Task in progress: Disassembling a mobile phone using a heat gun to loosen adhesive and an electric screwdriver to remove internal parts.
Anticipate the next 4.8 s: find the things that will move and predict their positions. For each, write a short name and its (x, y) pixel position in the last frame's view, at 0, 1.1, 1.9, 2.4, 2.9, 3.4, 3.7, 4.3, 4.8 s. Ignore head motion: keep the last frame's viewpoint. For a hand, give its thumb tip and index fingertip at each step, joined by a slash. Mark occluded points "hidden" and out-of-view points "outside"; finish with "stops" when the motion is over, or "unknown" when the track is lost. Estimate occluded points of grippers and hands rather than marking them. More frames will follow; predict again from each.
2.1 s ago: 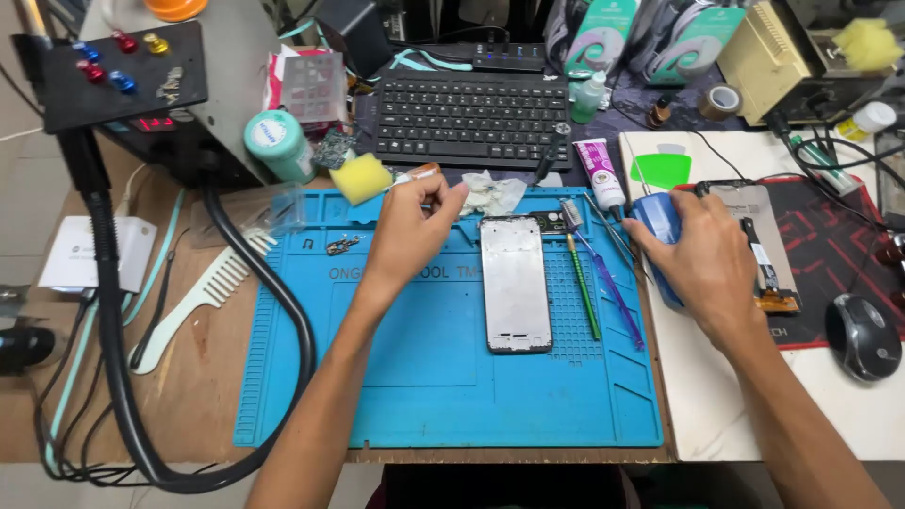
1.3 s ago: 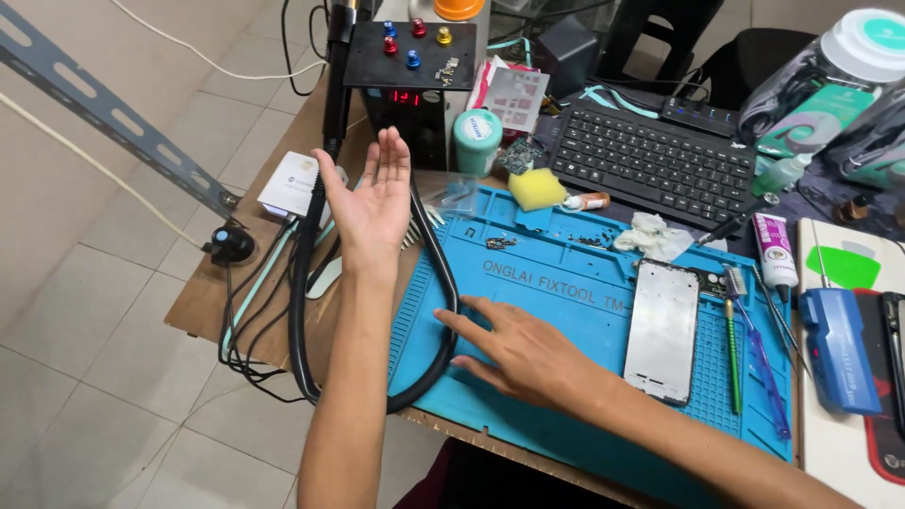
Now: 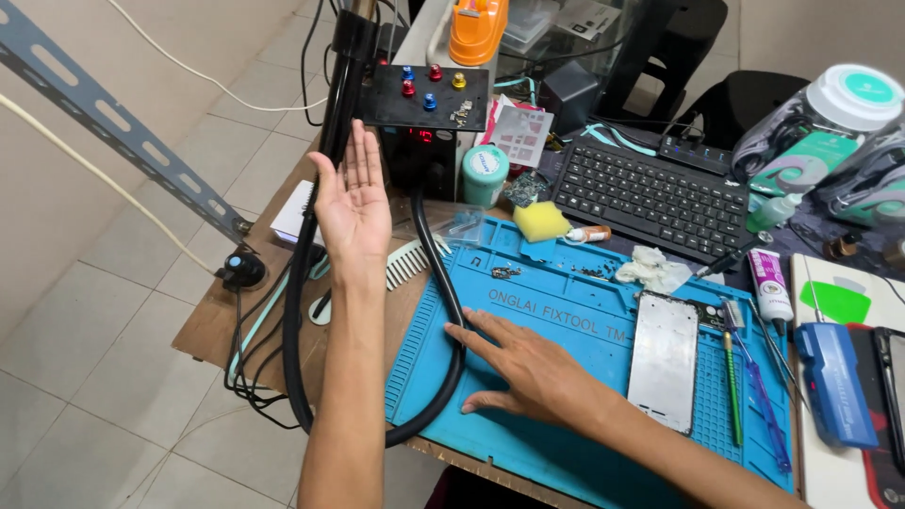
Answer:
black heat gun with hose: (341, 102) (601, 211) (663, 223) (655, 240) (655, 242) (648, 241) (641, 241) (631, 220) (622, 209)
phone frame with silver plate: (663, 362) (635, 323) (632, 325) (641, 325) (642, 317) stops
left hand: (313, 156)/(345, 135) (575, 203)/(588, 195) (718, 188)/(683, 234) (705, 206)/(674, 255) (705, 210)/(675, 258) (696, 211)/(669, 256) (687, 208)/(667, 257) (673, 188)/(644, 232) (664, 176)/(639, 222)
right hand: (462, 411)/(447, 327) (668, 374)/(664, 312) (675, 378)/(701, 315) (692, 369)/(712, 327) (697, 358)/(703, 342) (694, 357)/(701, 353) (694, 361)/(697, 356) (693, 358)/(700, 352) (693, 356)/(700, 349)

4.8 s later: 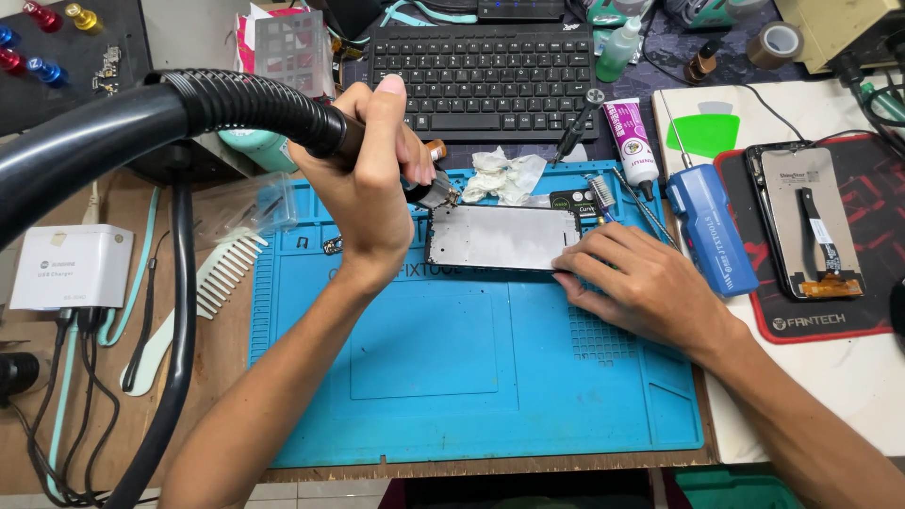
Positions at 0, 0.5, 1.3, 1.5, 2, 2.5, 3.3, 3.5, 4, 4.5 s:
black heat gun with hose: (369, 151) (358, 147) (374, 157) (394, 168) (418, 178) (417, 175) (419, 177) (421, 177) (424, 178) (413, 170)
left hand: (393, 84)/(392, 165) (385, 77)/(384, 156) (399, 86)/(399, 164) (422, 100)/(417, 175) (449, 115)/(443, 186) (447, 113)/(443, 187) (456, 118)/(443, 192) (457, 118)/(449, 190) (458, 118)/(450, 190) (452, 110)/(442, 186)
right hand: (560, 275)/(564, 265) (559, 276)/(565, 267) (582, 266)/(552, 229) (565, 267)/(553, 233) (558, 274)/(553, 242) (556, 273)/(556, 244) stops

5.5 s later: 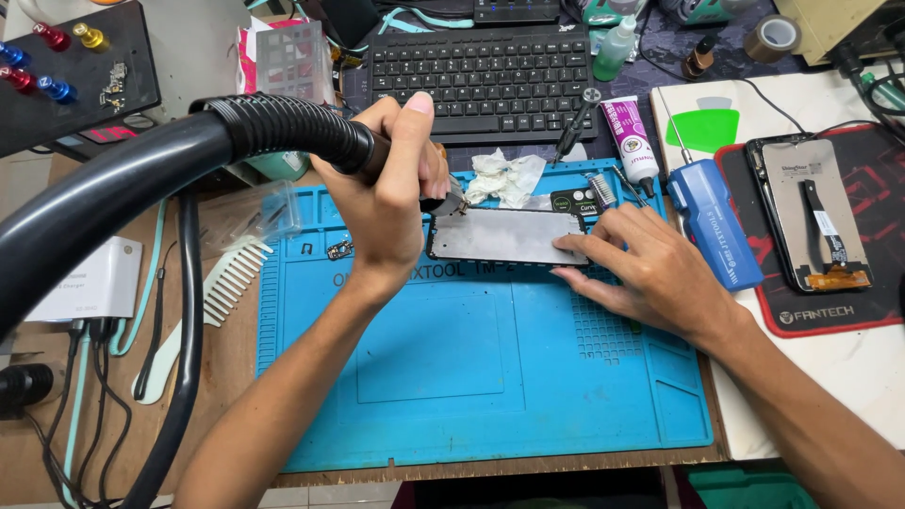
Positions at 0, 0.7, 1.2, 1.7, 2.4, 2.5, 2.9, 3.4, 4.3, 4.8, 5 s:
black heat gun with hose: (390, 161) (391, 164) (397, 165) (414, 177) (415, 176) (414, 177) (410, 174) (405, 170) (383, 156) (369, 146) (380, 153)
left hand: (424, 101)/(406, 179) (422, 103)/(412, 177) (427, 105)/(417, 179) (449, 119)/(440, 191) (451, 118)/(441, 189) (452, 120)/(441, 191) (452, 116)/(437, 188) (446, 113)/(422, 186) (413, 92)/(401, 176) (407, 85)/(395, 164) (418, 92)/(409, 171)

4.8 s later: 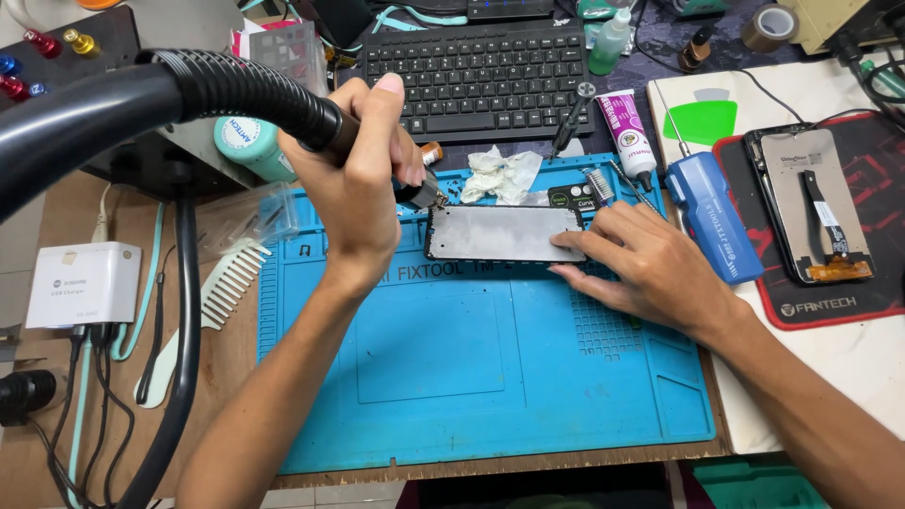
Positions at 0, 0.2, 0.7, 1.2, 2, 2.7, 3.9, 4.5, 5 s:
black heat gun with hose: (359, 146) (370, 152) (392, 161) (406, 168) (397, 162) (384, 153) (389, 157) (405, 166) (420, 181)
left hand: (395, 83)/(385, 163) (406, 90)/(399, 169) (428, 100)/(417, 179) (442, 111)/(436, 180) (436, 105)/(426, 176) (419, 96)/(400, 174) (429, 100)/(413, 177) (445, 111)/(427, 185) (462, 127)/(443, 197)

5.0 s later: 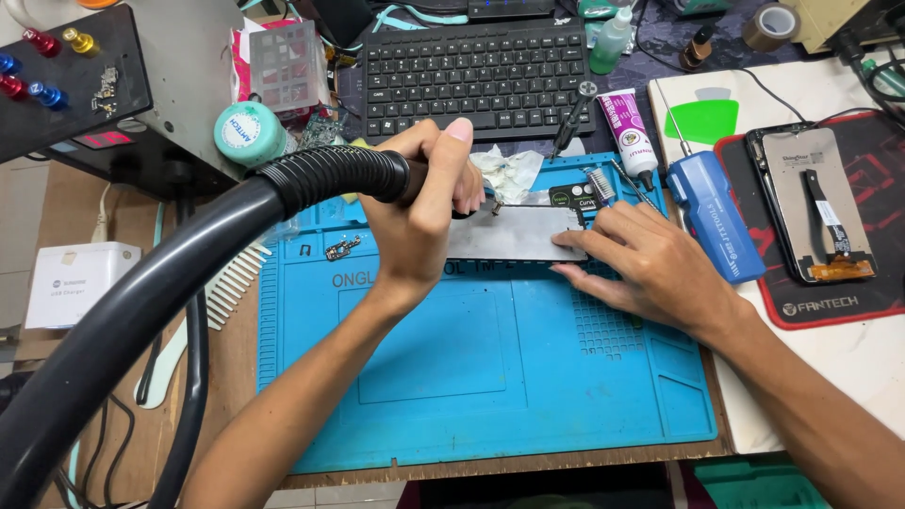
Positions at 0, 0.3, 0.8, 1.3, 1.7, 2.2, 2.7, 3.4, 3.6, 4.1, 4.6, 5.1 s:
black heat gun with hose: (423, 182) (429, 185) (417, 179) (402, 172) (391, 164) (393, 162) (405, 172) (356, 159) (344, 166) (161, 259) outside outside
phone frame with silver plate: (508, 233) (508, 232) (507, 232) (505, 232) (505, 231) (507, 232) (507, 232) (500, 235) (498, 237) (495, 251) stops
left hand: (465, 128)/(446, 198) (469, 131)/(452, 202) (457, 126)/(436, 198) (442, 110)/(443, 193) (434, 104)/(433, 187) (436, 103)/(433, 187) (446, 114)/(442, 193) (276, 93)/(357, 141) (213, 138)/(318, 137) outside/(134, 221) outside outside
right hand: (558, 268)/(560, 239) (558, 268)/(562, 240) (558, 268)/(562, 240) (561, 265)/(560, 243) (561, 265)/(560, 243) (561, 264)/(561, 242) (561, 264)/(560, 242) (551, 277)/(554, 246) (547, 282)/(551, 249) (470, 345)/(466, 321) (254, 392)/(192, 416) (232, 428)/(218, 409)

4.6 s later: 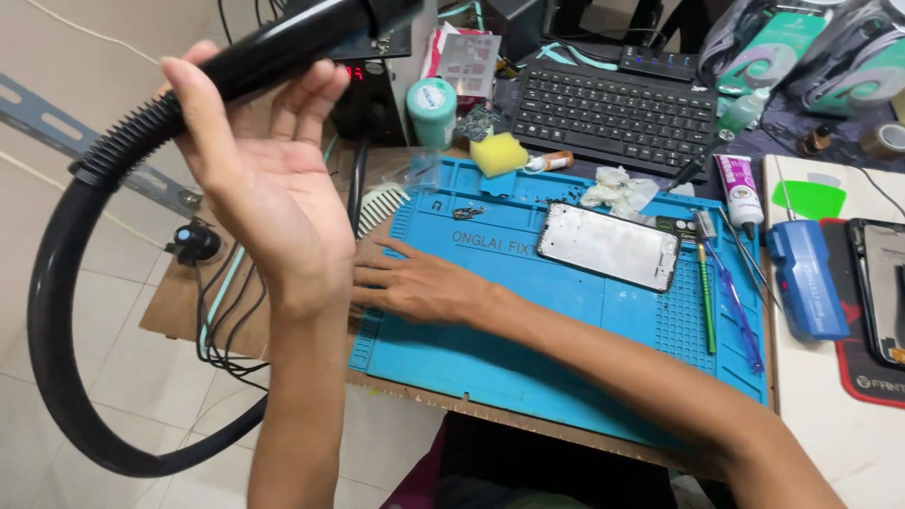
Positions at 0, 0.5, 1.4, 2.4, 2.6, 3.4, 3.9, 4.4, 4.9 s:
black heat gun with hose: (280, 52) (89, 41) (268, 66) (288, 82) (288, 82) (288, 82) (288, 82) (288, 82) hidden
phone frame with silver plate: (608, 246) (608, 246) (608, 246) (608, 246) (608, 246) (611, 241) (629, 225) (668, 197) (679, 217)
left hand: (174, 78)/(219, 52) outside/(55, 42) (225, 87)/(267, 75) (257, 125)/(310, 117) (260, 131)/(308, 114) (457, 134)/(484, 136) (566, 114)/(598, 127) (617, 160)/(594, 135) (709, 234)/(720, 247)
right hand: (379, 295)/(335, 292) (359, 314)/(352, 295) (415, 314)/(425, 297) (413, 306)/(423, 293) (411, 305)/(423, 290) (635, 278)/(639, 214) (650, 268)/(674, 218) (681, 252)/(718, 216) (755, 240)/(775, 214)

